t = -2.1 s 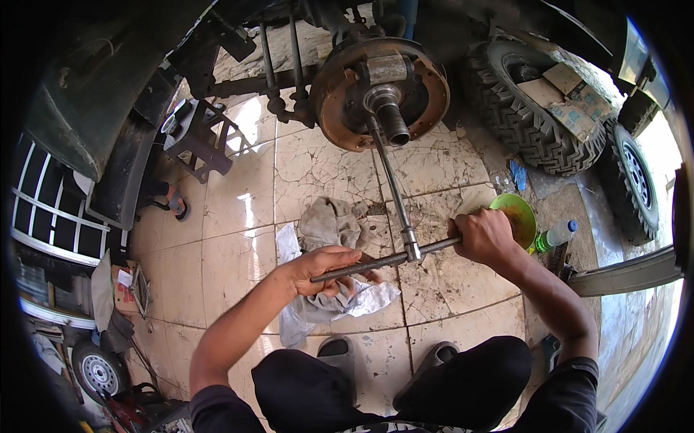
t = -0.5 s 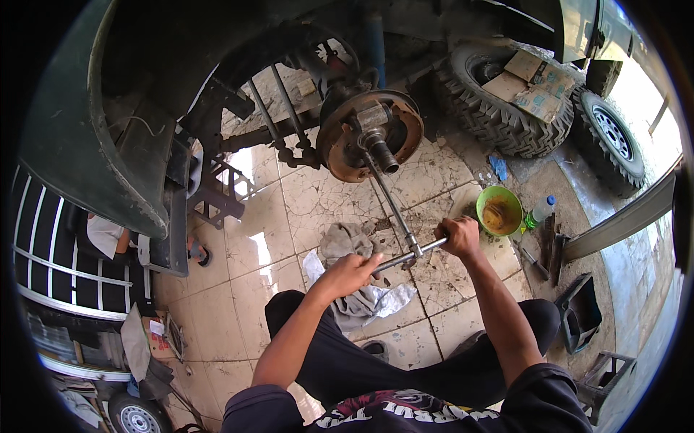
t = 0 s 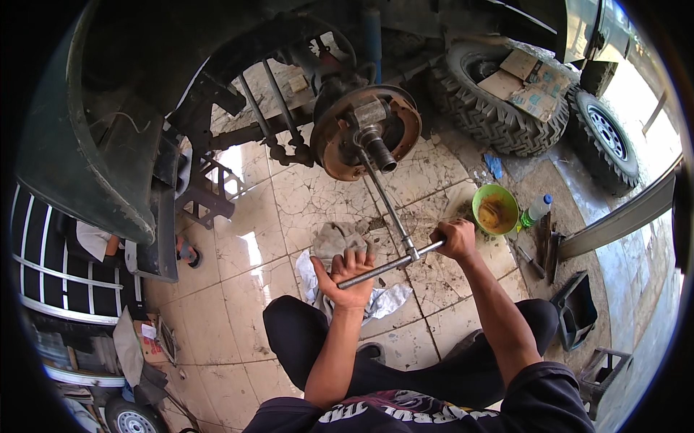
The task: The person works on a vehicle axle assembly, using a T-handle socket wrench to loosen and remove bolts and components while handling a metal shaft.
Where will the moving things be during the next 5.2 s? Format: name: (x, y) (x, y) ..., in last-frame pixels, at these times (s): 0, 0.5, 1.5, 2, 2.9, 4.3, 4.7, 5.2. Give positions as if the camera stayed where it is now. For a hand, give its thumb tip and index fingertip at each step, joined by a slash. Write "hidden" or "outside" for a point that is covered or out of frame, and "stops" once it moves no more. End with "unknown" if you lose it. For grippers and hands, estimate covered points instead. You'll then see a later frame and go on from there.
metal T-handle socket wrench: (408, 244) (408, 245) (407, 238) (407, 241) (396, 229) (405, 236) stops
left hand: (310, 257)/(341, 277) (313, 258)/(337, 287) (327, 254)/(345, 281) (356, 214)/(367, 218) (377, 196)/(384, 188) (354, 209)/(368, 215) (395, 249)/(379, 279) (399, 261)/(375, 283)
right hand: (437, 236)/(443, 237) (436, 237)/(441, 239) (397, 253)/(407, 217) (408, 255)/(408, 229) (399, 249)/(395, 219) (410, 223)/(399, 221) (423, 217)/(417, 215) (435, 218)/(457, 226)

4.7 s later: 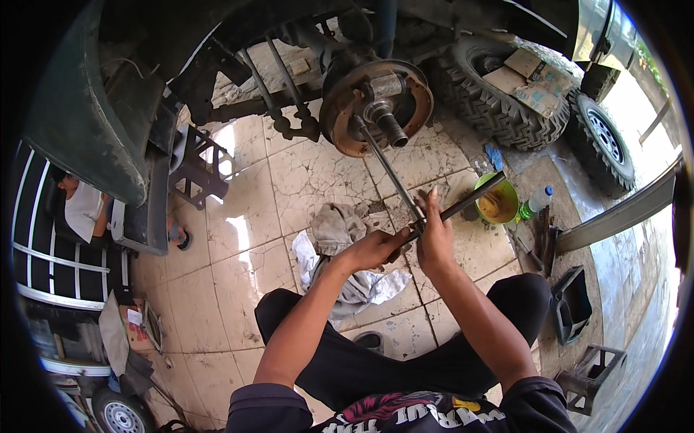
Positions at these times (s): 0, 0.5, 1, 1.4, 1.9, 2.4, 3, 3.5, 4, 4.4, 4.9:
metal T-handle socket wrench: (416, 214) (421, 212) (421, 219) (412, 231) (392, 206) (398, 229) (417, 218) (401, 223) (400, 218) (387, 218) (400, 221)
left hand: (404, 228)/(385, 259) (411, 238)/(382, 262) (350, 200)/(372, 237) (370, 153)/(387, 192) (517, 189)/(508, 190) (368, 228)/(371, 254) (375, 238)/(369, 268) (307, 221)/(341, 233) (307, 144)/(385, 170) (337, 171)/(360, 177) (379, 162)/(389, 165)
right hand: (435, 195)/(427, 194) (447, 196)/(468, 206) (437, 210)/(454, 227) (405, 230)/(409, 239) (364, 236)/(357, 234) (352, 237)/(361, 244) (451, 193)/(469, 208) (427, 218)/(446, 233) (405, 231)/(409, 240) (386, 243)/(391, 251) (402, 245)/(418, 212)

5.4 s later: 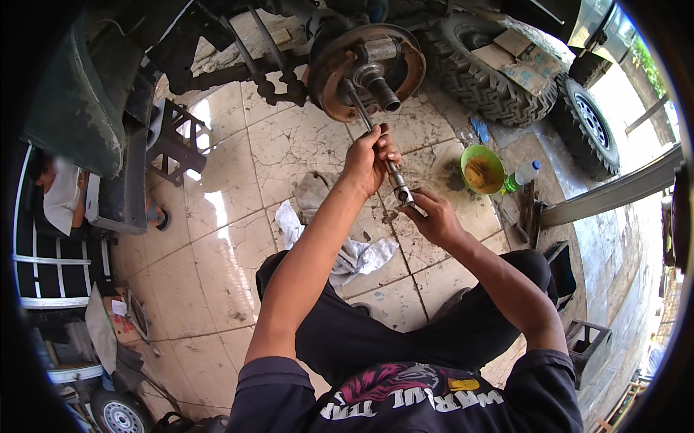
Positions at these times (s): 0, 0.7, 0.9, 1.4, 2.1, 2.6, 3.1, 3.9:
metal T-handle socket wrench: (400, 186) (408, 166) (409, 167) (397, 168) (437, 166) (421, 174) (396, 172) (392, 172)
left hand: (377, 124)/(387, 127) (382, 142)/(399, 149) (421, 199)/(425, 192) (407, 192)/(411, 215) (388, 229)/(366, 240) (384, 251)/(362, 255) (350, 161)/(345, 169) (347, 152)/(363, 170)
right hand: (405, 212)/(406, 198) (402, 175)/(410, 170) (402, 173)/(411, 172) (386, 163)/(395, 167) (454, 153)/(446, 143) (427, 167)/(417, 170) (399, 191)/(401, 151) (398, 193)/(397, 155)

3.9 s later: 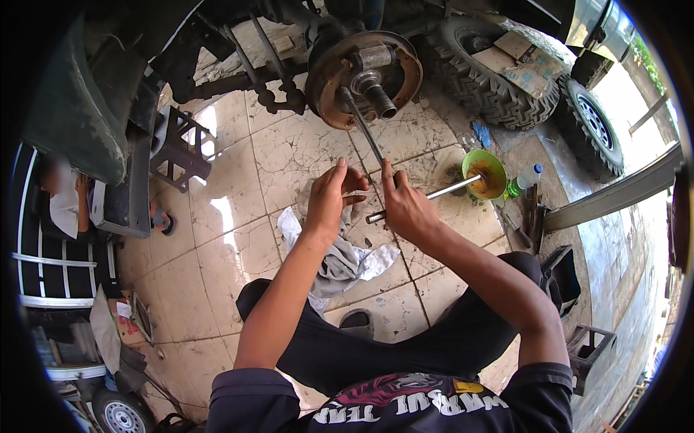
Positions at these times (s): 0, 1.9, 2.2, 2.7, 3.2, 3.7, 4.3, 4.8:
metal T-handle socket wrench: (388, 179) (368, 186) (370, 181) (388, 179) (403, 186) (403, 190) (399, 190) (397, 190)
left hand: (342, 160)/(358, 177) (275, 192)/(285, 223) (265, 189)/(276, 217) (369, 228)/(353, 229) (351, 230)/(356, 224) (312, 197)/(335, 225) (333, 188)/(349, 209) (354, 174)/(359, 205)
right hand: (395, 199)/(393, 162) (365, 226)/(367, 170) (370, 222)/(372, 165) (396, 215)/(388, 158) (446, 162)/(461, 168) (438, 176)/(447, 185) (420, 191)/(429, 201) (410, 195)/(416, 194)

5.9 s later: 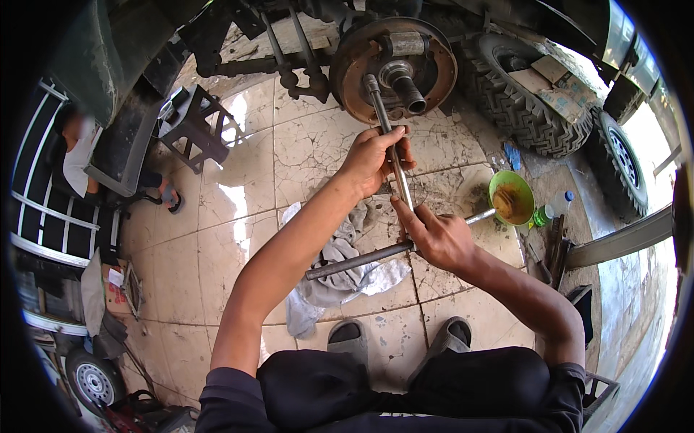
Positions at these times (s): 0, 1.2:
metal T-handle socket wrench: (410, 211) (414, 176)
right hand: (414, 228)/(395, 195) (425, 194)/(419, 180)

